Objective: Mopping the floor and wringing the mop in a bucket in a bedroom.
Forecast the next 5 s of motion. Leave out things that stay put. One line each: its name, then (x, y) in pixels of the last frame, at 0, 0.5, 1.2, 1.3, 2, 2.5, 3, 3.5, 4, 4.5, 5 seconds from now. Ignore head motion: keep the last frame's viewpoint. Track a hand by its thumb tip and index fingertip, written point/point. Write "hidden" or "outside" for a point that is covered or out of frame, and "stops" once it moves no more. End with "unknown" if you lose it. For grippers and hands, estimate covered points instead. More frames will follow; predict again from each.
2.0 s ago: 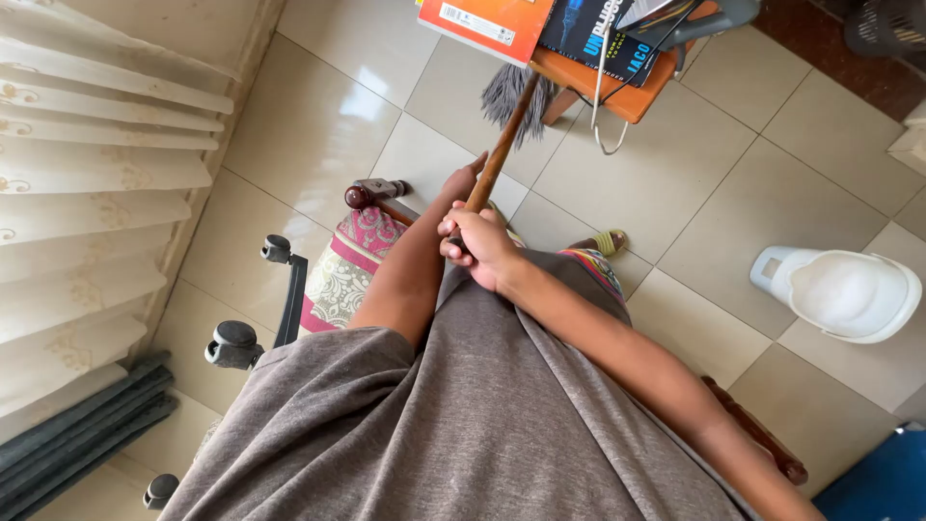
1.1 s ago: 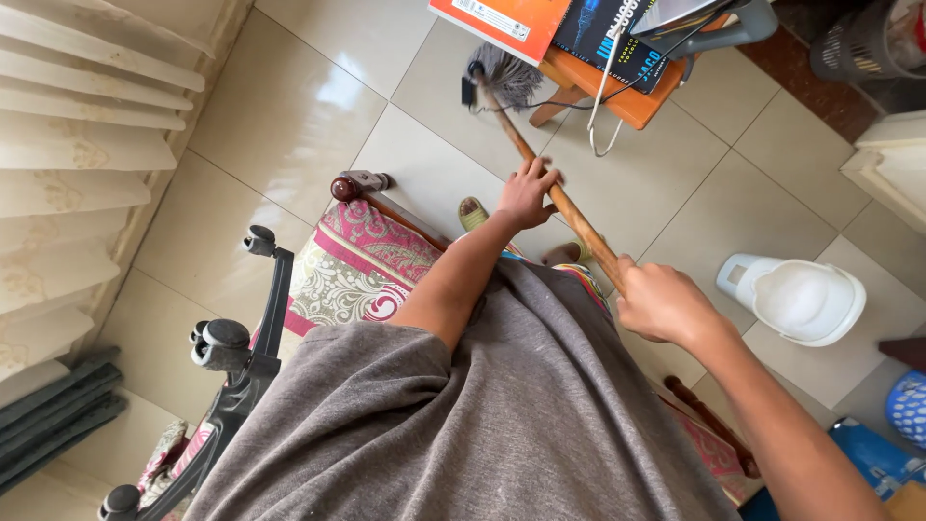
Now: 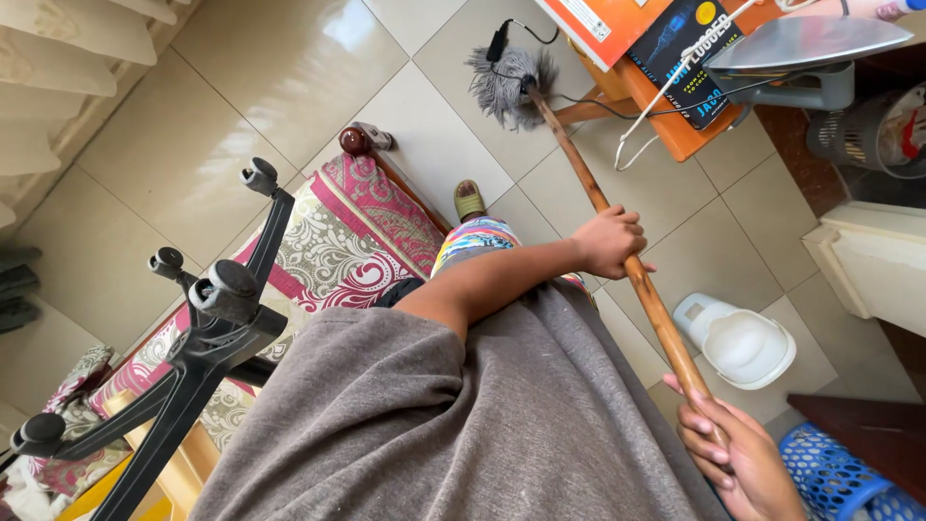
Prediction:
string mop with wooden handle: (587, 184) (570, 192) (483, 151) (477, 125) (528, 99) (539, 145) (474, 91) (389, 115) (558, 183) (648, 252) (635, 285)
left hand: (650, 274)/(622, 256) (607, 264)/(588, 241) (528, 195)/(522, 191) (519, 173)/(515, 152) (574, 124)/(545, 114) (588, 194)/(574, 189) (511, 140)/(508, 133) (431, 129)/(415, 123) (577, 198)/(557, 197) (666, 268)/(637, 261) (622, 273)/(607, 264)
right hand: (703, 398)/(670, 379) (603, 361)/(617, 363) (588, 274)/(599, 259) (558, 252)/(563, 252) (518, 200)/(523, 198) (622, 264)/(613, 256) (581, 194)/(572, 207) (463, 179)/(465, 188) (645, 292)/(638, 302) (780, 361)/(766, 375) (779, 326)/(782, 343)

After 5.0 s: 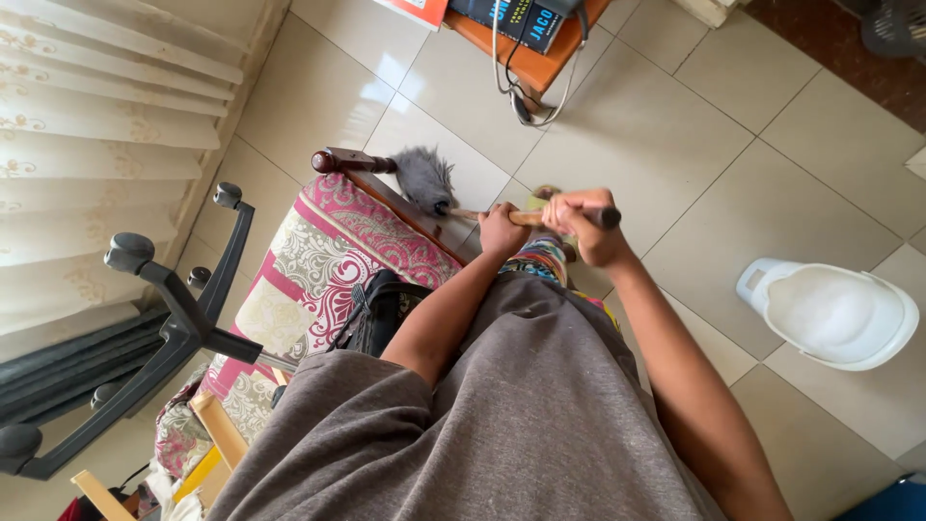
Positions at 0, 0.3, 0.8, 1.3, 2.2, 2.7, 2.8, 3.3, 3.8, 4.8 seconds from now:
string mop with wooden handle: (489, 217) (540, 205) (705, 235) outside (604, 293) (684, 339) (741, 350) outside outside (924, 492)
left hand: (530, 221)/(518, 217) (582, 186)/(565, 197) (726, 238)/(702, 240) outside/(902, 350) (609, 304)/(607, 296) (667, 298)/(646, 297) (720, 306)/(693, 304) outside outside (860, 411)/(838, 409)
right hand: (560, 210)/(576, 230) (606, 193)/(625, 214) (810, 318)/(806, 340) outside (750, 366)/(732, 371) (825, 386)/(831, 402) (903, 421)/(911, 439) outside outside outside

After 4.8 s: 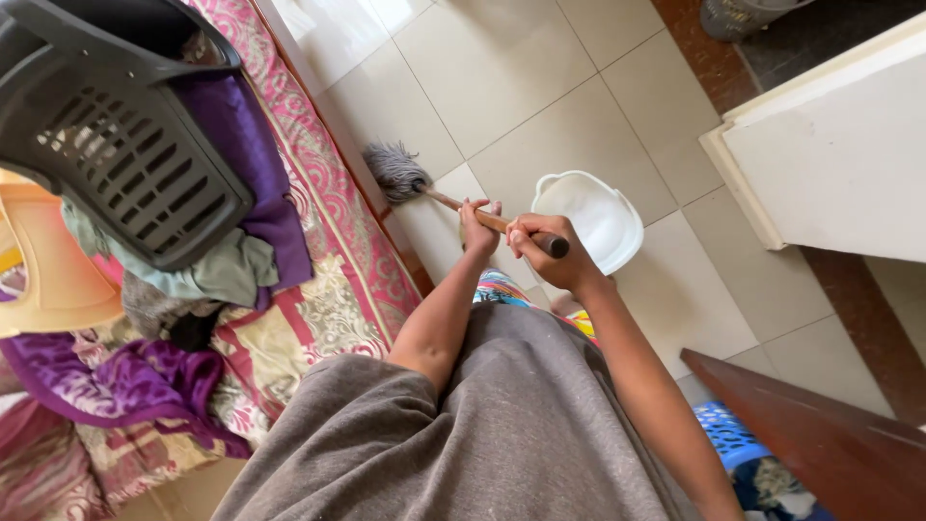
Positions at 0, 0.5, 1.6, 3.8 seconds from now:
string mop with wooden handle: (467, 211) (570, 248) (641, 256) (672, 304)
left hand: (499, 204)/(486, 201) (604, 245)/(594, 246) (584, 165)/(588, 99) (550, 310)/(551, 313)
right hand: (516, 236)/(524, 255) (710, 325)/(709, 266) (734, 97)/(748, 153) (683, 211)/(678, 234)

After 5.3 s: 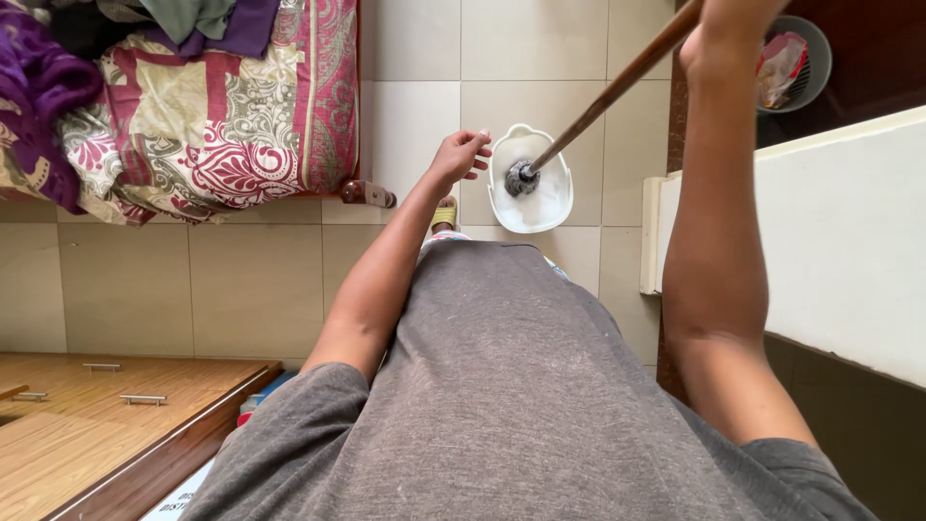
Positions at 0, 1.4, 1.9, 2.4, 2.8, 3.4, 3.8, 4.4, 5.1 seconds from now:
string mop with wooden handle: hidden hidden hidden (608, 117) (600, 112) (598, 104) (597, 98) (603, 83) (599, 80)

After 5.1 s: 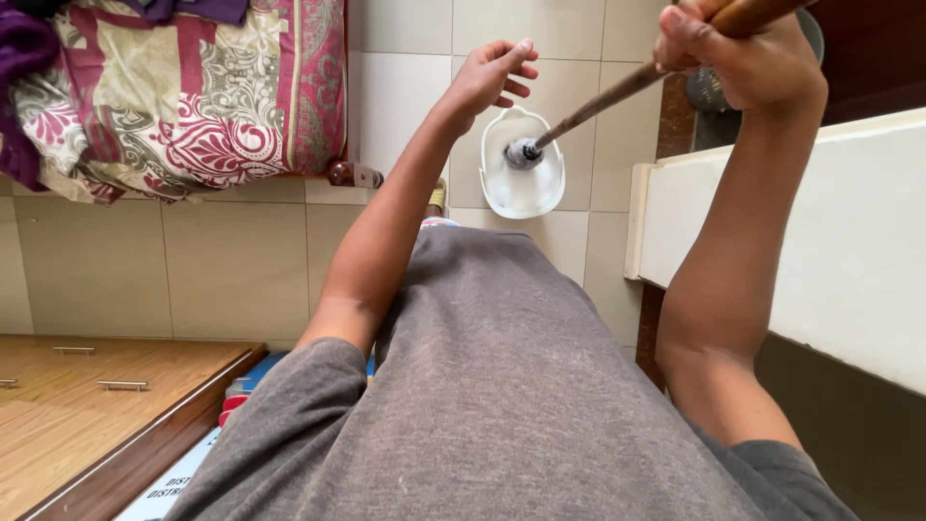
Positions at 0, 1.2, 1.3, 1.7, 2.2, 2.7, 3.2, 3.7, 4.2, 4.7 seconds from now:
string mop with wooden handle: (608, 98) (662, 69) (666, 66) (642, 148) (596, 213) (548, 206) (523, 203) (517, 219) (536, 189) (524, 197)
left hand: (528, 46)/(533, 64) (527, 53)/(532, 70) (531, 65)/(536, 81) (546, 143)/(546, 156) (587, 207)/(588, 225) (566, 240)/(565, 250) (537, 236)/(521, 239) (508, 175)/(501, 187) (520, 145)/(543, 165) (534, 161)/(547, 176)
right hand: outside/(699, 21) outside outside (738, 88)/(716, 126) (661, 223)/(644, 221) (574, 147)/(574, 155) (518, 177)/(516, 180) (521, 181)/(515, 185) (549, 190)/(534, 190) (535, 207)/(518, 207)

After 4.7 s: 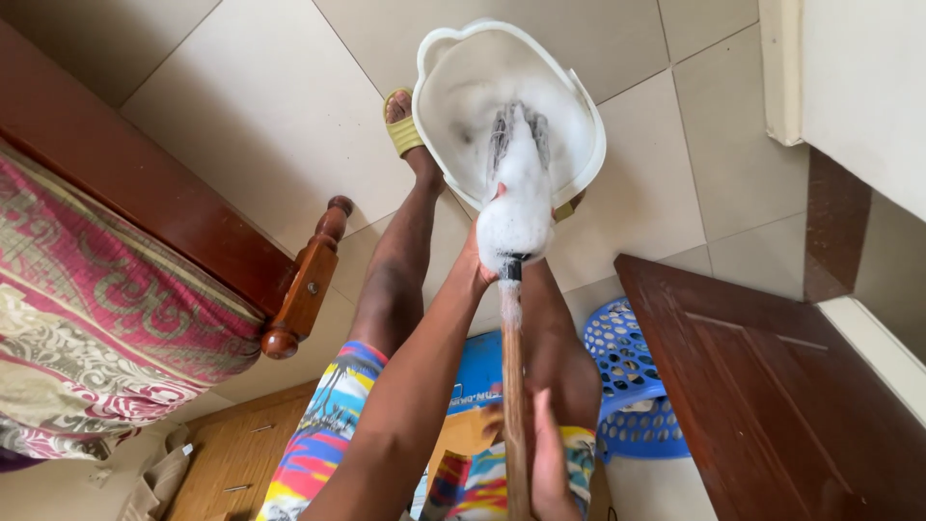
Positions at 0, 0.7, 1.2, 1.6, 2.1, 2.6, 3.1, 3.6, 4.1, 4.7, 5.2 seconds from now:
string mop with wooden handle: (511, 326) (475, 321) (515, 287) (513, 284) (489, 296) (500, 297) (517, 285) (517, 285) (518, 280) (495, 296) (483, 322)
left hand: (501, 186)/(541, 191) (462, 226)/(495, 232) (514, 210)/(514, 220) (506, 198)/(487, 199) (455, 198)/(520, 205) (499, 238)/(519, 234) (522, 215)/(528, 205) (524, 212)/(483, 198) (524, 210)/(496, 189) (505, 204)/(515, 194) (490, 241)/(512, 237)
right hand: (534, 386)/(507, 361) (515, 112)/(495, 115) (494, 120)/(498, 119) (475, 133)/(494, 106) (538, 142)/(466, 139) (504, 143)/(491, 136) (479, 157)/(485, 139) (476, 151)/(498, 122) (484, 144)/(505, 124) (495, 118)/(484, 126) (514, 124)/(457, 98)

